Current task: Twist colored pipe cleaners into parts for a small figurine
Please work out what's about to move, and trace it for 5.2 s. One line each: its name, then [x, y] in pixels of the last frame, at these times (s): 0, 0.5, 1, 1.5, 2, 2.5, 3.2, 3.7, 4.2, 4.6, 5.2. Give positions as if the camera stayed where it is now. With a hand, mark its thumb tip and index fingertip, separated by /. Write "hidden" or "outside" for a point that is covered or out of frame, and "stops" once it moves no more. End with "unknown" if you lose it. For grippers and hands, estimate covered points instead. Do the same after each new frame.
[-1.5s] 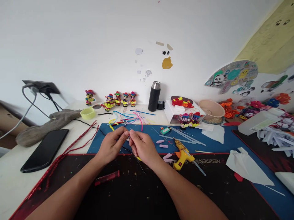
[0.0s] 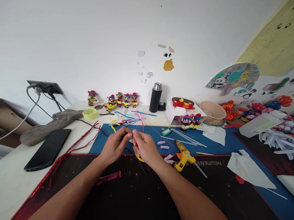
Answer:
left hand: [132, 133]/[132, 137] [132, 133]/[131, 141] [132, 132]/[129, 143] [133, 131]/[128, 142] [134, 134]/[132, 141] [133, 133]/[131, 142] [133, 134]/[129, 144] [132, 134]/[131, 142] [130, 131]/[127, 141] stops

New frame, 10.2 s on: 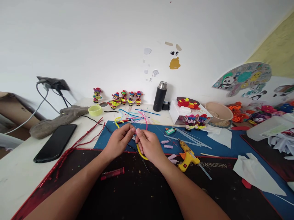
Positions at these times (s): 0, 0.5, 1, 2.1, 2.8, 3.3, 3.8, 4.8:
lilac pipe cleaner piece: hidden hidden hidden hidden [137, 133] hidden hidden [125, 142]
left hand: [136, 128]/[133, 136] [136, 129]/[134, 136] [135, 129]/[131, 138] [137, 130]/[131, 139] [137, 129]/[134, 134] [138, 129]/[137, 130] [138, 129]/[136, 129] [134, 124]/[134, 128]
right hand: [137, 127]/[137, 142] [137, 127]/[138, 142] [136, 128]/[136, 143] [137, 127]/[139, 143] [138, 125]/[137, 138] [136, 127]/[137, 133] [137, 127]/[136, 132] [127, 139]/[128, 151]

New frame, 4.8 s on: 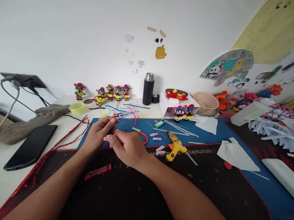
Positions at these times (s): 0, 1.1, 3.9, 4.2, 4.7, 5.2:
lilac pipe cleaner piece: [106, 139] hidden [137, 118] [115, 119] [114, 121] [119, 127]
thin wire: hidden [133, 161] hidden hidden [128, 157] [129, 158]
left hand: [116, 119]/[118, 123] [117, 124]/[115, 129] [144, 114]/[140, 125] [118, 114]/[121, 113] [121, 120]/[122, 119] [128, 131]/[130, 118]
right hand: [107, 135]/[111, 147] [117, 124]/[115, 137] [93, 153]/[105, 155] [110, 135]/[112, 146] [124, 118]/[125, 126] [121, 121]/[125, 127]

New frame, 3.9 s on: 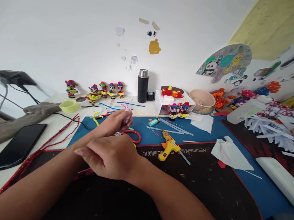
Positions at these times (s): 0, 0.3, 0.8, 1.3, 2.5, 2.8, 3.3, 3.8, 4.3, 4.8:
lilac pipe cleaner piece: [128, 116] [105, 118] [103, 120] [110, 126] [105, 124] [110, 127] [102, 125] [106, 124] [102, 124] [104, 125]
left hand: [135, 113]/[130, 124] [108, 112]/[112, 111] [110, 118]/[113, 117] [118, 130]/[122, 116] [112, 121]/[110, 131] [118, 129]/[117, 131] [111, 123]/[110, 131] [115, 123]/[116, 127] [112, 123]/[109, 130] [115, 124]/[113, 130]
right hand: [76, 154]/[92, 155] [93, 135]/[98, 147] [113, 117]/[116, 125] [110, 120]/[115, 126] [111, 121]/[117, 125] [113, 118]/[120, 124] [109, 121]/[114, 132] [113, 117]/[120, 132] [110, 119]/[115, 132] [113, 118]/[121, 133]

